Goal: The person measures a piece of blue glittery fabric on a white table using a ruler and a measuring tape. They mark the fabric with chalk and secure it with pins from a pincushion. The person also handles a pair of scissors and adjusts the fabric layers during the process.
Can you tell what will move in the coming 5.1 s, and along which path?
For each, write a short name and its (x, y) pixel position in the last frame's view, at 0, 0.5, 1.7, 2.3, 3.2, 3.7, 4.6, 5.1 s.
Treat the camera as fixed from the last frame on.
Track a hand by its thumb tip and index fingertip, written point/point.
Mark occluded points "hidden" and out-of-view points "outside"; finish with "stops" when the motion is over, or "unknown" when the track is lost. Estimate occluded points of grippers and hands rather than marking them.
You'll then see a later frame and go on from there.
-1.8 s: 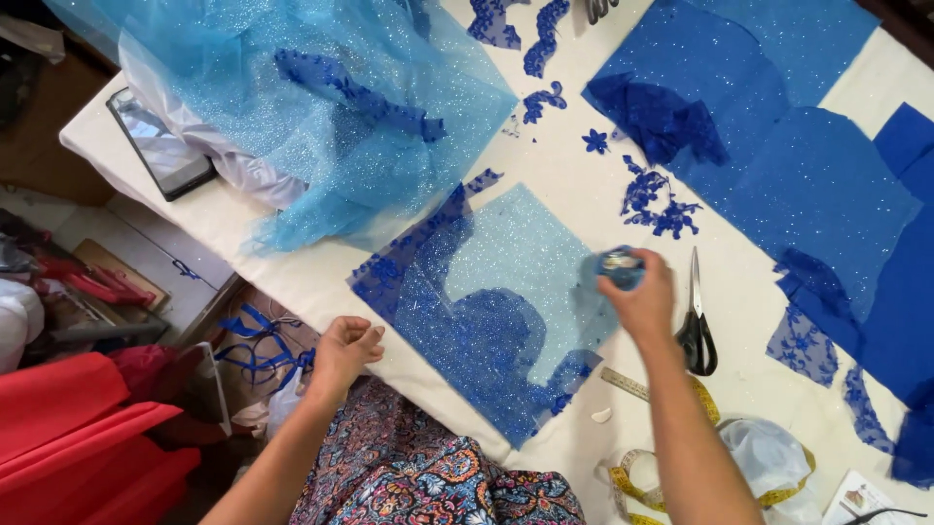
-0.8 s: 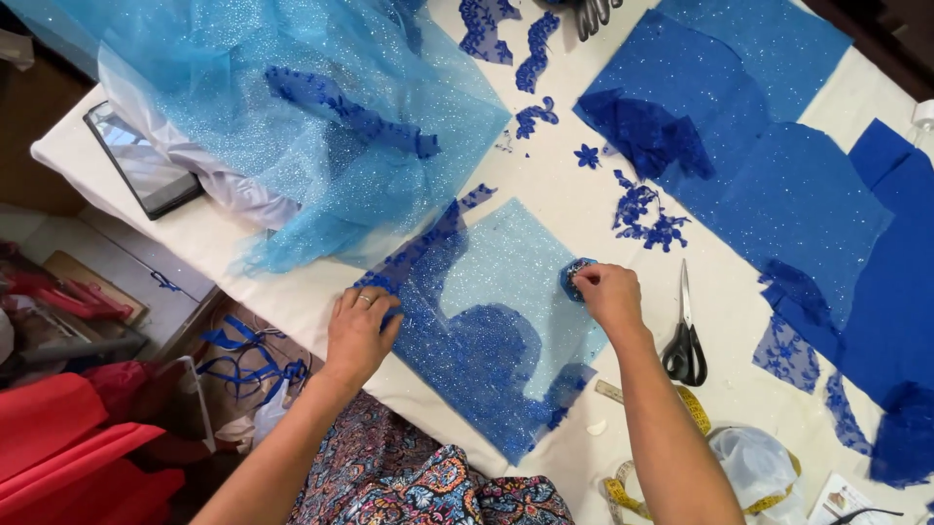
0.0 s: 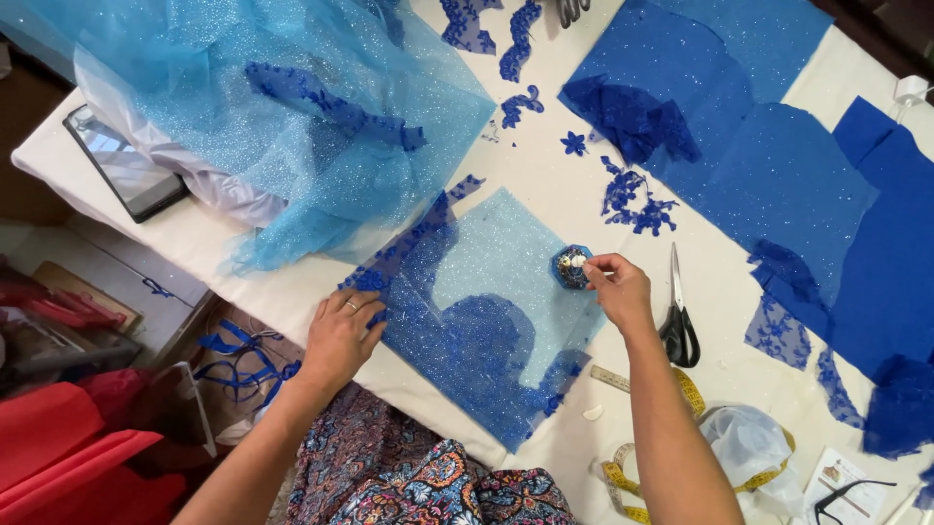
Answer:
left hand: (383, 322)/(381, 307) (401, 333)/(393, 308) (401, 333)/(394, 309) (400, 329)/(396, 308) (372, 306)/(348, 304) (391, 298)/(361, 279) (400, 294)/(382, 287) (400, 294)/(387, 283)
right hand: (588, 270)/(586, 264) (436, 309)/(437, 308) (402, 313)/(404, 313) (408, 317)/(412, 318) stops

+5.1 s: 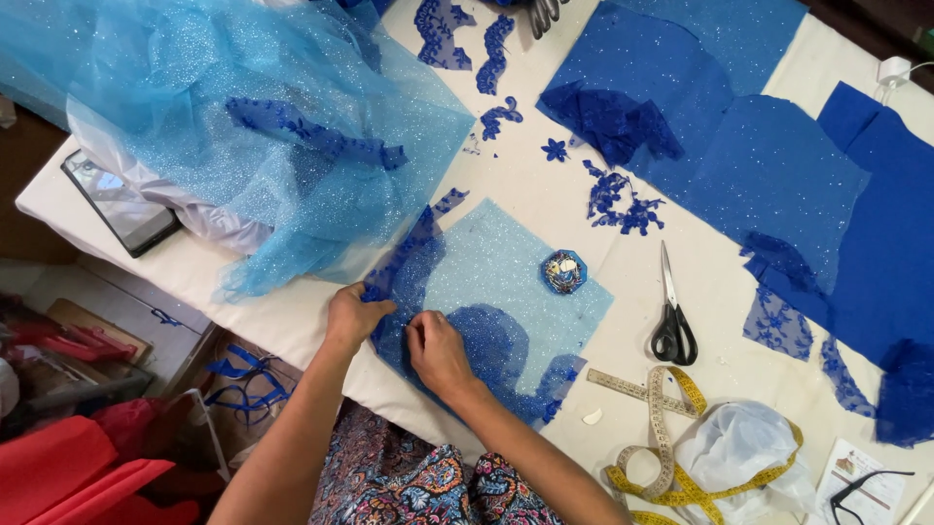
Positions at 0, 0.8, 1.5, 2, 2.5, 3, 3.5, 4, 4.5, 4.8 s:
left hand: (396, 307)/(383, 297) (394, 306)/(376, 288) (388, 305)/(373, 285) (331, 319)/(302, 310) (378, 389)/(379, 387) (422, 399)/(414, 393) (430, 397)/(419, 393) (431, 395)/(418, 392) (433, 395)/(419, 392) (441, 392)/(425, 391)
right hand: (407, 328)/(413, 327) (407, 325)/(412, 324) (399, 322)/(407, 325) (526, 282)/(527, 275) (553, 268)/(546, 271) (570, 270)/(572, 261) (589, 279)/(587, 275) (478, 392)/(479, 392) stops

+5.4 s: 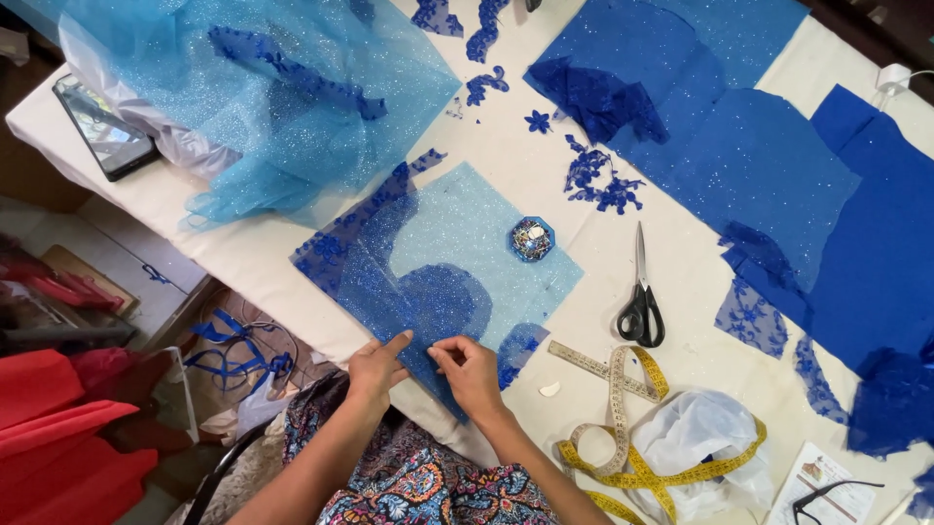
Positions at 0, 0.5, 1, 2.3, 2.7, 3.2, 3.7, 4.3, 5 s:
left hand: (410, 334)/(394, 346) (403, 338)/(390, 346) (413, 329)/(390, 340) (459, 372)/(426, 386) (466, 381)/(437, 393) (466, 383)/(433, 394) (467, 387)/(441, 394) (461, 393)/(451, 389) (458, 378)/(451, 381)
right hand: (429, 350)/(433, 347) (426, 355)/(433, 352) (425, 353)/(430, 352) (525, 236)/(524, 244) (523, 239)/(523, 245) (545, 225)/(545, 215) (477, 391)/(474, 382) (467, 400)/(468, 392) (469, 408)/(473, 406)

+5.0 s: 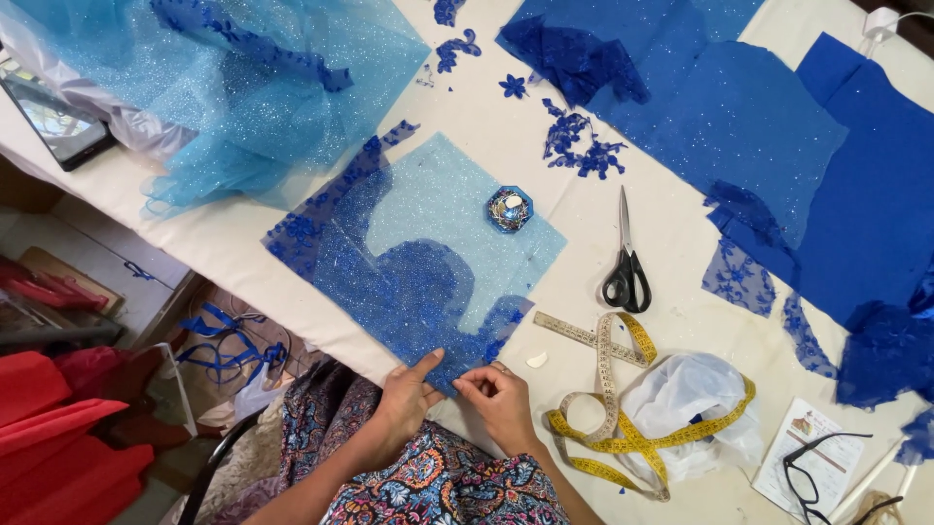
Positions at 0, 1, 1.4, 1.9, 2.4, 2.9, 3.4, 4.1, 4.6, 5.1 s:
round blue pincushion: (509, 209) (509, 209) (509, 209) (509, 204) (588, 208) stops
glittery blue fabric square layered with lace: (414, 260) (415, 260) (415, 260) (417, 261) (417, 261) (414, 251) (428, 233) (386, 187) (439, 235) (454, 249)
left hand: (443, 354)/(437, 358) (440, 358)/(439, 360) (441, 348)/(436, 352) (459, 368)/(420, 376) (364, 303)/(346, 311) (336, 253)/(316, 260) (357, 205)/(360, 205) (476, 106)/(466, 126) (550, 226)/(535, 239) (576, 240)/(559, 252)
right hand: (456, 383)/(459, 381) (451, 376)/(453, 377) (483, 353)/(493, 368) (492, 217)/(526, 182) (559, 228)/(596, 196) (376, 366)/(406, 328) (442, 356)/(442, 332) (382, 308)/(387, 301) (461, 354)/(475, 375) (589, 287)/(592, 276)

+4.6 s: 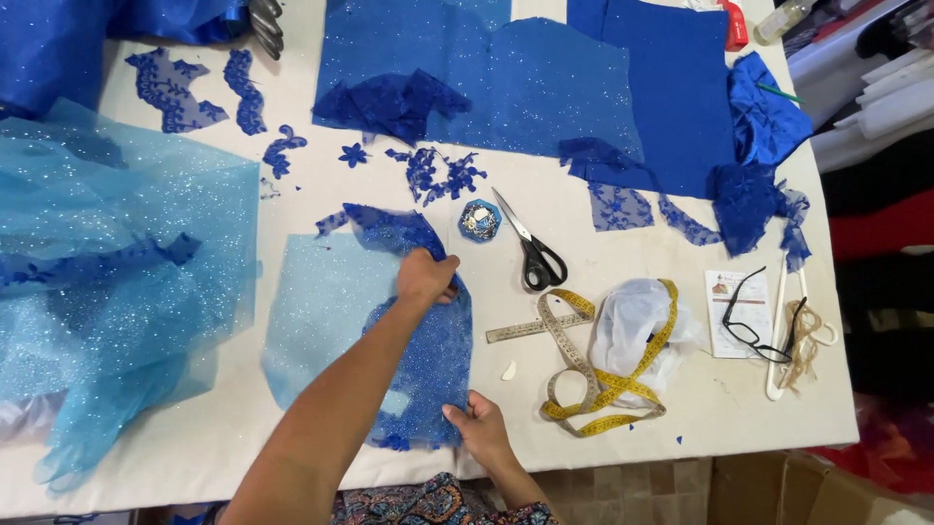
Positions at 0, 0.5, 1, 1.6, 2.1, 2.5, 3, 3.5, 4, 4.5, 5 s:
round blue pincushion: (479, 220) (479, 220) (498, 204) (530, 200) stops
glittery blue fabric square layered with lace: (365, 321) (385, 324) (396, 319) stops
yellow and white measuring tape: (601, 376) (601, 376) (601, 376) (601, 376) (601, 376) (601, 376) (601, 376) (601, 376) (601, 376) (601, 376) (629, 383)
left hand: (454, 262)/(448, 278) (482, 258)/(474, 274) (465, 335)/(457, 305) (481, 254)/(490, 240) (458, 407)/(469, 395) (457, 423)/(469, 387) (447, 458)/(462, 419) (436, 419)/(440, 384) (400, 384)/(400, 369) (500, 339)/(502, 325) (547, 353)/(555, 352)
right hand: (446, 407)/(467, 417) (515, 289)/(512, 277) (504, 227)/(509, 217) (502, 277)/(496, 266) (489, 400)/(497, 403) (480, 421)/(491, 424) (479, 393)/(477, 386) (517, 360)/(522, 345) (544, 335)/(547, 335) (520, 367)/(528, 360) (583, 351)/(571, 329)

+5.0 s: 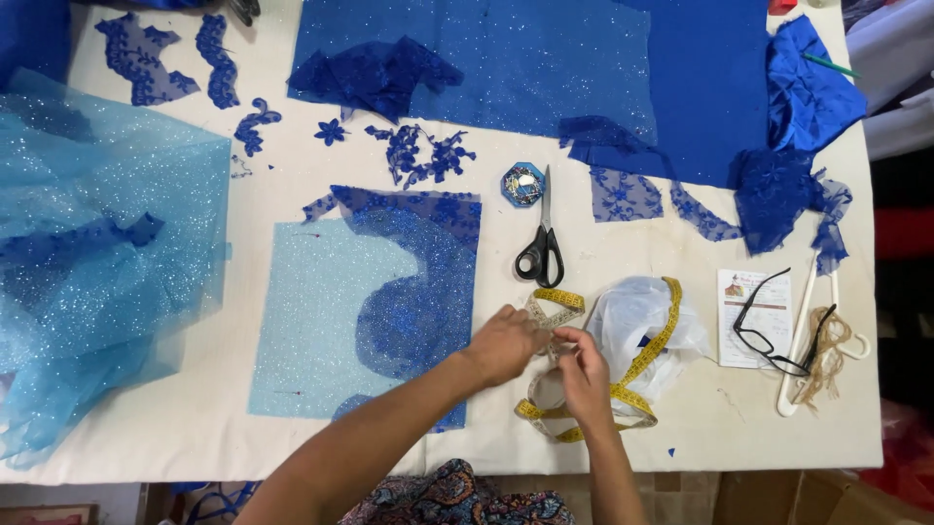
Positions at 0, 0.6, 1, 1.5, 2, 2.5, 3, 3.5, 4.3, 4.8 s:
yellow and white measuring tape: (613, 391) (538, 401) (527, 400) (524, 434) (524, 437) (522, 437) (523, 438) (522, 439) (521, 442) (519, 447)
left hand: (528, 352)/(537, 351) (420, 358)/(422, 357) (411, 336)/(409, 332) (407, 233)/(408, 235) (408, 224)/(409, 229) (413, 222)/(410, 227) (414, 220)/(410, 228) (414, 216)/(421, 218) (424, 299)/(418, 240) (418, 309)/(419, 244)
right hand: (564, 353)/(554, 328) (471, 476)/(474, 480) (415, 459)/(414, 467) (448, 484)/(443, 500) (423, 462)/(440, 464) (443, 474)/(439, 469) (422, 455)/(436, 464) (444, 455)/(441, 450) (430, 463)/(430, 457) (433, 473)/(434, 466)

